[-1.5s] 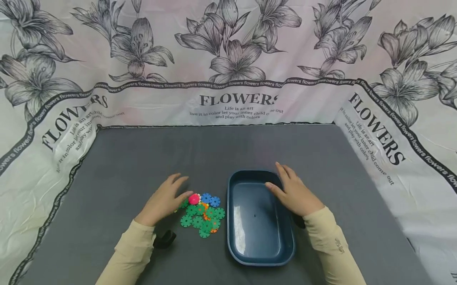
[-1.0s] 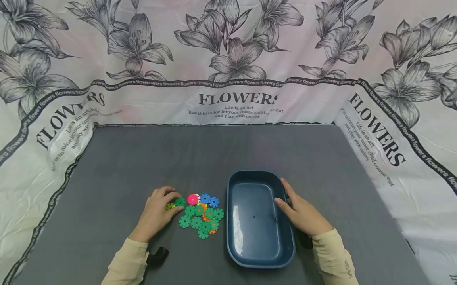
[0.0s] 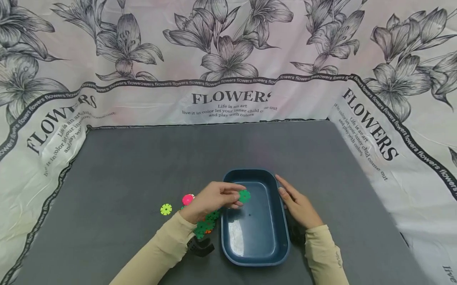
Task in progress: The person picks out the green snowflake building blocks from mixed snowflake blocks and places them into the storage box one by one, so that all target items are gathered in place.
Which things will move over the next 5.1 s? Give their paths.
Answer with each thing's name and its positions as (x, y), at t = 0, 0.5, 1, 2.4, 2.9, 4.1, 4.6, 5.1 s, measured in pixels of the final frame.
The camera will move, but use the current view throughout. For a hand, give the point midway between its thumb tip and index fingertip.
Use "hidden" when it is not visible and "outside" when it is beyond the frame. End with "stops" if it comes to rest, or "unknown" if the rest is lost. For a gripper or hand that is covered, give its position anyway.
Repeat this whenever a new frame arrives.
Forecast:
green snowflake block: (244, 196) (266, 226) (267, 244) (263, 242) stops
green snowflake block: (185, 211) (185, 211) (185, 211) (186, 211) (201, 194) (266, 225) stops
left hand: (245, 192) (269, 220) (268, 238) (192, 211) (204, 190) (268, 221) (266, 220) (249, 197)

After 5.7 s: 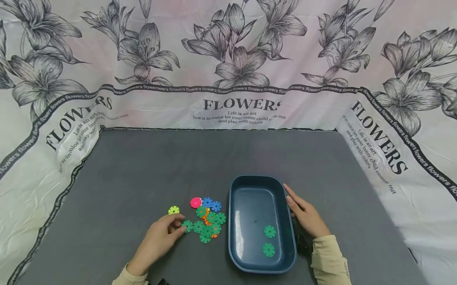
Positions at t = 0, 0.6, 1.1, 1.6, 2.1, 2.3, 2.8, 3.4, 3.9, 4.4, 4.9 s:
green snowflake block: (187, 226) (188, 229) (215, 203) (244, 195) (264, 205) (266, 212) (269, 217) stops
green snowflake block: (201, 211) (201, 211) (201, 211) (201, 211) (201, 211) (201, 211) (201, 211) (201, 211) (201, 211) (201, 212) (201, 202)
left hand: (190, 223) (194, 227) (219, 198) (245, 191) (266, 201) (268, 207) (271, 212) (256, 200) (205, 209) (209, 214) (208, 203)

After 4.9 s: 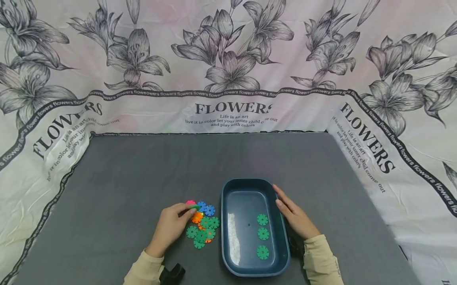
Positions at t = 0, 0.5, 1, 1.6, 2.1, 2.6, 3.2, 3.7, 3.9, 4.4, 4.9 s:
green snowflake block: (194, 207) (233, 193) (256, 198) (259, 205) stops
green snowflake block: (192, 232) (192, 232) (192, 232) (192, 232) (192, 232) (192, 232) (192, 232) (191, 231) (190, 226) (237, 198) (252, 196)
left hand: (201, 207) (236, 190) (257, 194) (261, 201) (262, 204) (227, 190) (197, 226) (194, 228) (197, 221) (238, 195) (254, 191)

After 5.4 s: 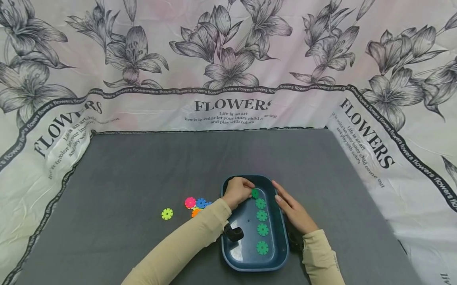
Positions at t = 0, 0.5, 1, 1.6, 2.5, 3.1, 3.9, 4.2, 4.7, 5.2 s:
green snowflake block: (202, 232) (202, 232) (202, 232) (201, 233) (219, 215) (253, 225) (251, 245) stops
left hand: (256, 188) (262, 190) (231, 193) (208, 234) (223, 212) (255, 220) (253, 238) (257, 243) (236, 213) (209, 217)

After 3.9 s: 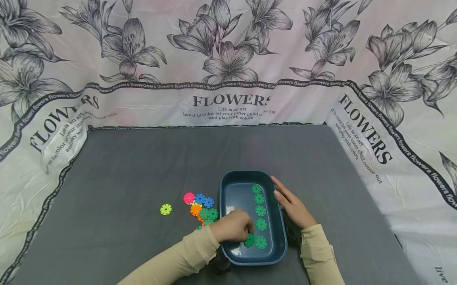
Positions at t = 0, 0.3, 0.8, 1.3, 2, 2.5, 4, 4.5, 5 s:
green snowflake block: (205, 214) (205, 214) (205, 214) (205, 214) (211, 194) (246, 206) (246, 221) stops
left hand: (252, 233) (256, 238) (235, 208) (208, 212) (214, 190) (248, 200) (242, 202) (210, 210) (215, 214)

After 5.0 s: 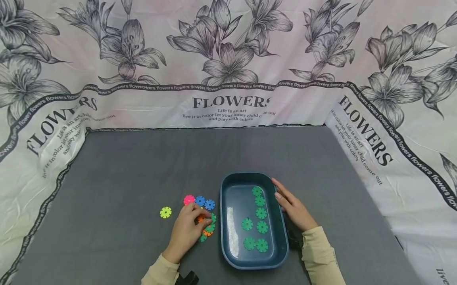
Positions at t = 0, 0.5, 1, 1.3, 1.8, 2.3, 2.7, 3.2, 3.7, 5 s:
green snowflake block: (212, 218) (210, 219) (212, 204) (234, 195) (247, 200) (247, 209) stops
green snowflake block: (203, 237) (203, 237) (203, 237) (203, 237) (203, 237) (203, 237) (203, 237) (203, 237) (200, 234) (232, 193)
left hand: (216, 217) (215, 218) (215, 201) (234, 192) (250, 194) (251, 203) (254, 200) (226, 198) (206, 232) (232, 190)

